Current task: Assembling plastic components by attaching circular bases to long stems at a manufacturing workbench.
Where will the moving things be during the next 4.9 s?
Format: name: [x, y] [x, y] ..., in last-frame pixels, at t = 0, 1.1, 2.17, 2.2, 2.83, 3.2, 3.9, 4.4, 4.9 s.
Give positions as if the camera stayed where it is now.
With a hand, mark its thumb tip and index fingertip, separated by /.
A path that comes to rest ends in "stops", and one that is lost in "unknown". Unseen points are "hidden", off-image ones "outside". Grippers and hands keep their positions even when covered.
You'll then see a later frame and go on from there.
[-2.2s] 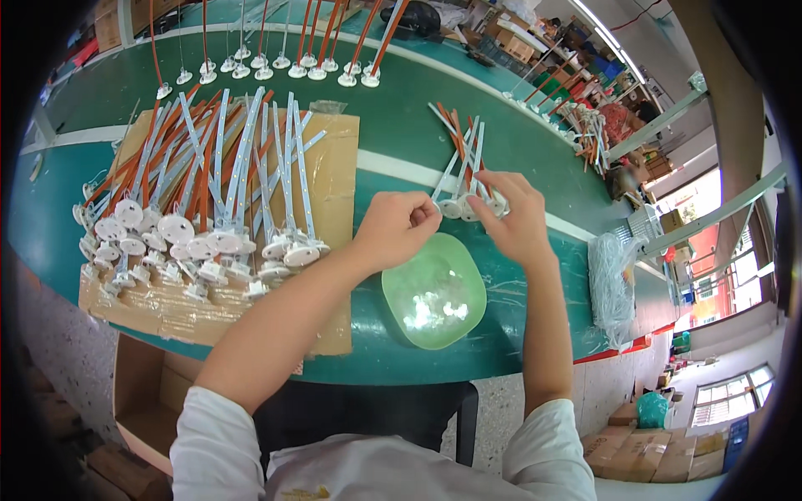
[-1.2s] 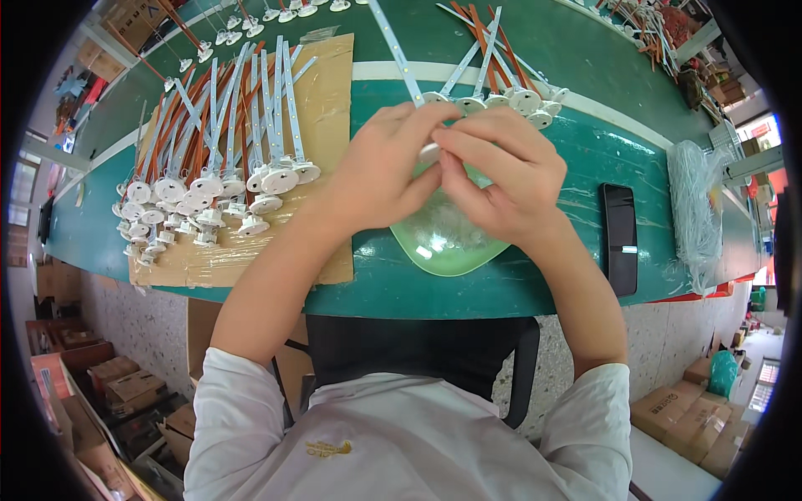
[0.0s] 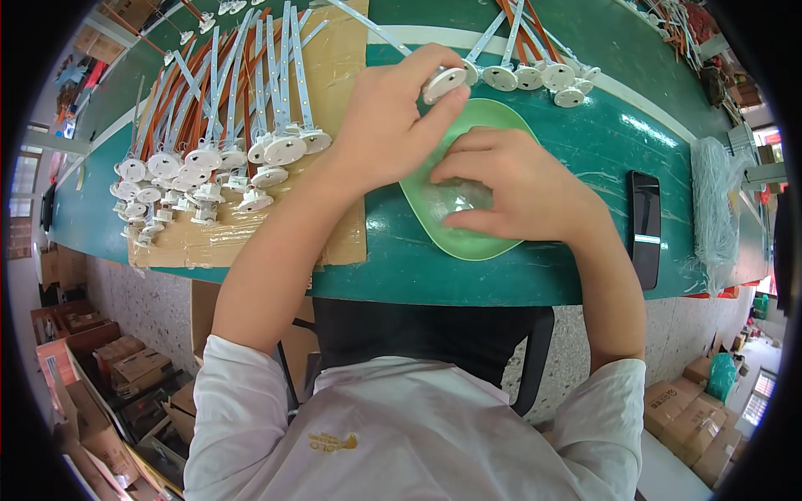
LED strip stem with round white base: [444, 84] [446, 85] [425, 75] [422, 73] [409, 67] [408, 71] [471, 79] [462, 75] [467, 88]
left hand: [465, 94]/[459, 70] [470, 97]/[463, 77] [470, 102]/[452, 73] [468, 100]/[449, 71] [471, 93]/[448, 62] [469, 89]/[447, 63] [469, 100]/[499, 46] [467, 106]/[489, 40] [453, 112]/[494, 53]
right hand: [456, 209]/[448, 174] [478, 152]/[456, 138] [490, 124]/[491, 98] [488, 130]/[487, 103] [475, 137]/[480, 123] [472, 121]/[471, 111] [502, 97]/[504, 88] [499, 104]/[498, 94] [488, 108]/[489, 98]

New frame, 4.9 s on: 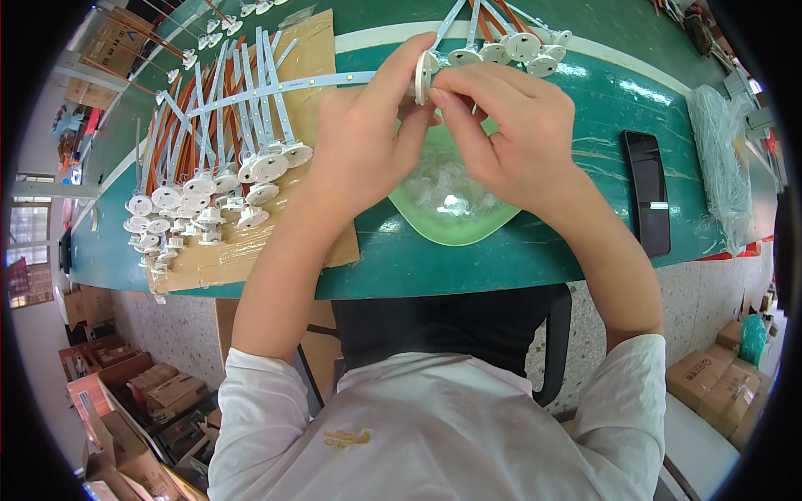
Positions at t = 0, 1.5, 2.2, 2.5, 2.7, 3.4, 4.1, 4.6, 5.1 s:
LED strip stem with round white base: [424, 78] [278, 93] hidden hidden hidden hidden hidden hidden hidden
LED strip stem with round white base: [465, 58] [465, 58] [465, 58] [465, 58] [465, 58] [430, 112] [418, 104] [388, 82] [325, 76]
left hand: [420, 104]/[443, 38] [293, 107]/[303, 80] [399, 47]/[404, 13] [412, 57]/[436, 34] [425, 79]/[429, 51] [436, 125]/[452, 44] [437, 119]/[425, 29] [418, 131]/[435, 36] [319, 126]/[352, 68]
right hand: [447, 93]/[443, 83] [457, 109]/[461, 76] [505, 35]/[516, 46] [493, 54]/[505, 42] [473, 77]/[476, 43] [439, 117]/[427, 86] [447, 101]/[424, 78] [428, 99]/[427, 42] [452, 98]/[447, 46]

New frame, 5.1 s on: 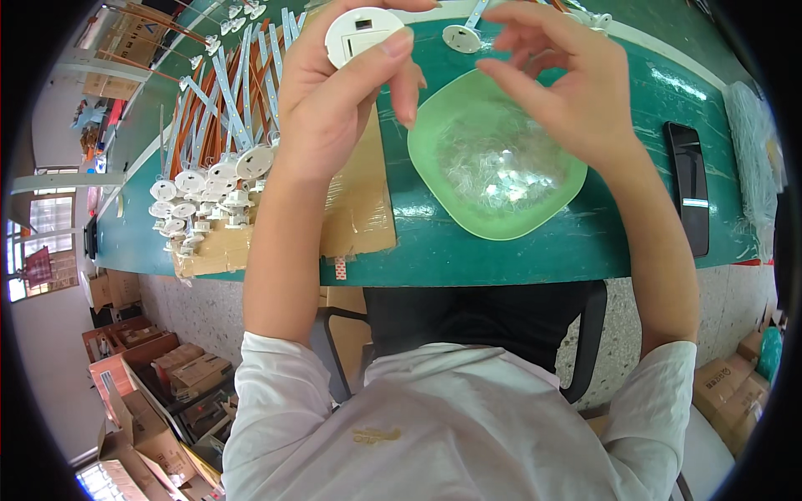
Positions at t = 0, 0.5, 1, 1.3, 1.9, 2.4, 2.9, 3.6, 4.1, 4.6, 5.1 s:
LED strip stem with round white base: [366, 39] [427, 61] [422, 56] [384, 33] [332, 25] [436, 62] [468, 83] [457, 76] [432, 66] [435, 36] [464, 44]
left hand: [359, 95]/[397, 30] [442, 59]/[471, 13] [433, 46]/[473, 44] [385, 20]/[432, 18] [325, 13]/outside [464, 60]/[477, 54] [492, 99]/[492, 78] [494, 103]/[495, 66] [484, 85]/[472, 52] [480, 86]/outside [489, 104]/outside
right hand: [500, 75]/[492, 19] [463, 106]/[445, 73] [494, 64]/[489, 49] [546, 5]/[541, 4] outside/[665, 1] [623, 10]/outside [535, 159]/[525, 140] [524, 106]/[524, 83] [520, 101]/[513, 90] [539, 72]/[540, 62] [517, 91]/[518, 82]

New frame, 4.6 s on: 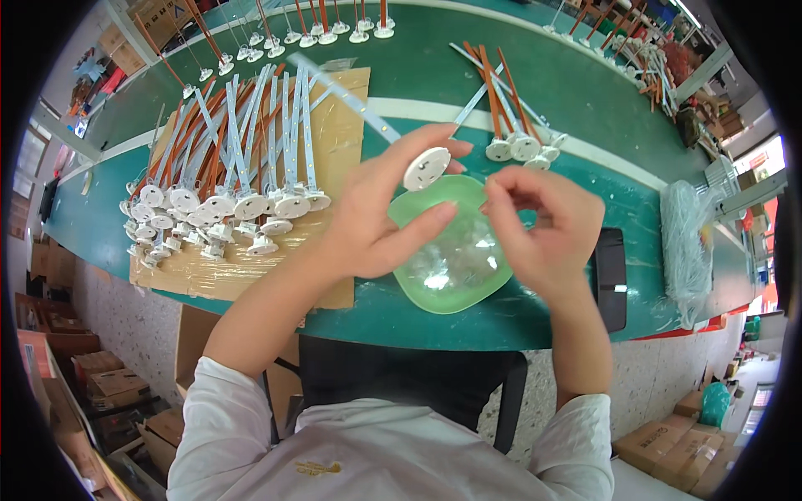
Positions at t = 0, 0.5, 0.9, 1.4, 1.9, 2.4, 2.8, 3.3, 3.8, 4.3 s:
LED strip stem with round white base: [426, 168] [443, 179] [443, 180] [450, 185] [436, 182] [381, 187] [349, 190] stops
LED strip stem with round white base: [499, 150] [499, 150] [499, 150] [499, 150] [499, 150] [499, 150] [475, 170] [433, 193] [433, 199] [414, 167]
left hand: [442, 197]/[452, 127] [445, 211]/[459, 131] [445, 216]/[464, 136] [446, 237]/[468, 143] [452, 210]/[460, 170] [394, 188]/[373, 191] [423, 189]/[421, 150] [443, 223]/[469, 171] [444, 212]/[456, 159] [430, 174]/[430, 150]
right hand: [488, 193]/[491, 186] [468, 206]/[471, 203] [468, 207]/[470, 206] [469, 204]/[469, 198] [530, 155]/[523, 155] [532, 151]/[534, 126] [483, 171]/[489, 152] [450, 208]/[443, 197] [456, 198]/[445, 182] [443, 225]/[447, 190]

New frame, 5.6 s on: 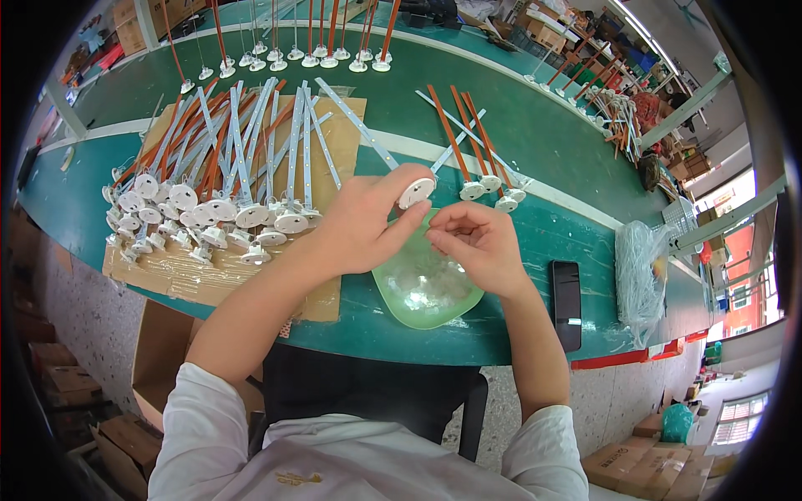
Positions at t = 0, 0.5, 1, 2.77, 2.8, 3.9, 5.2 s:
LED strip stem with round white base: [416, 192] [438, 204] [438, 200] [412, 175] [408, 173] [435, 212] [323, 149]
left hand: [427, 208]/[434, 181] [436, 227]/[447, 170] [431, 226]/[454, 173] [419, 187]/[433, 163] [417, 183]/[431, 159] [436, 226]/[462, 199] [371, 199]/[354, 193]
right hand: [434, 239]/[434, 221] [450, 218]/[452, 210] [452, 222]/[448, 211] [451, 215]/[451, 200] [453, 212]/[452, 198] [449, 220]/[462, 190] [494, 198]/[507, 166]

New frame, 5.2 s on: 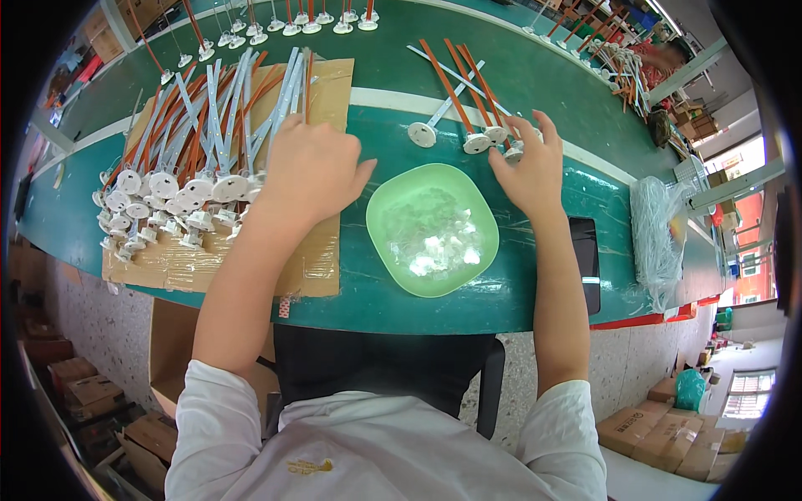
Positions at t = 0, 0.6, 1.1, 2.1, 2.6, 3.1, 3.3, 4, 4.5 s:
LED strip stem with round white base: [476, 143] [482, 137] [429, 185] [425, 186] [422, 177] [417, 179] [419, 183] [418, 181] [414, 172]
left hand: [365, 162]/[346, 157] [406, 167]/[405, 134] [417, 204]/[453, 154] [410, 193]/[434, 160] [421, 190]/[434, 163] [416, 183]/[422, 171] [417, 190]/[422, 173] [418, 185]/[421, 173] [422, 174]/[423, 164]
right hand: [500, 151]/[511, 117] [484, 150]/[485, 134] [426, 195]/[435, 176] [435, 189]/[432, 174] [430, 182]/[434, 168] [420, 230]/[428, 198] [423, 242]/[425, 214] [426, 221]/[419, 204] [426, 210]/[430, 202]

